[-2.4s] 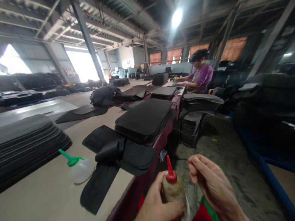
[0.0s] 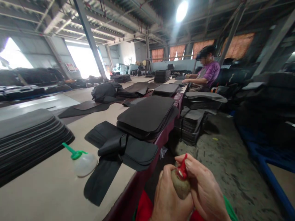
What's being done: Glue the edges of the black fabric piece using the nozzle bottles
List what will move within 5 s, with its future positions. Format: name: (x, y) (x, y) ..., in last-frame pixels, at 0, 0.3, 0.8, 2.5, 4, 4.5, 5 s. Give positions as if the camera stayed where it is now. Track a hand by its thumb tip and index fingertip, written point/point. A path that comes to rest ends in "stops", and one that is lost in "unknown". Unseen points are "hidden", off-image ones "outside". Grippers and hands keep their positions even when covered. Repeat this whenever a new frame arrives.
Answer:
glue bottle with red nozzle: (181, 182) (180, 182) (179, 182) (176, 193) outside outside outside
left hand: (192, 189)/(180, 173) (192, 188)/(179, 174) (191, 188)/(178, 174) outside/(180, 184) outside unknown
right hand: (184, 161)/(177, 160) (184, 167)/(176, 160) (182, 166)/(174, 159) (175, 165)/(175, 178) (164, 157)/(167, 174) (163, 149)/(143, 152) (158, 162)/(157, 173)

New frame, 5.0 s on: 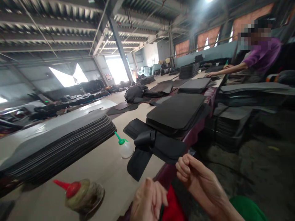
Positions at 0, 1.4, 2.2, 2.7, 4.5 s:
black fabric piece: (142, 152) (144, 151) (151, 163) (152, 166) (146, 175)
left hand: (149, 171)/(157, 199) (142, 162)/(152, 162) (143, 156)/(141, 147) (144, 156)/(148, 151) unknown
right hand: (190, 155)/(190, 165) (156, 138)/(152, 138) (174, 169)/(165, 167) (159, 165)/(158, 153) (157, 145)/(161, 152)

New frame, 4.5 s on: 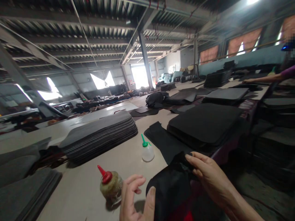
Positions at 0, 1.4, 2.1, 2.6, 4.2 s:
black fabric piece: (171, 184) (191, 205) (181, 199) (183, 202) (181, 189)
right hand: (184, 155)/(186, 163) (188, 183)/(187, 186) (190, 175)/(184, 185) (191, 192)/(182, 178) (182, 191)/(183, 190)

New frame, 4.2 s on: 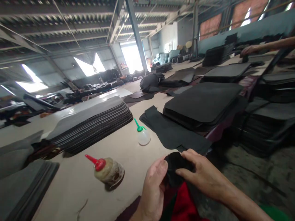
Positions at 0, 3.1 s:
glue bottle with red nozzle: (108, 171) (122, 176)
black fabric piece: (176, 168) (165, 157)
left hand: (168, 162)/(173, 156) (130, 177)/(123, 167)
right hand: (177, 170)/(178, 168) (163, 155)/(163, 149)

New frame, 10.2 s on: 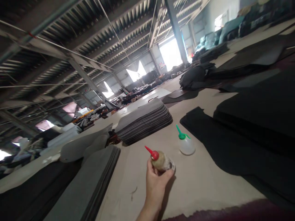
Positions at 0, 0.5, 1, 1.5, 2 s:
left hand: (173, 169)/(159, 155) (170, 171)/(150, 158) outside unknown

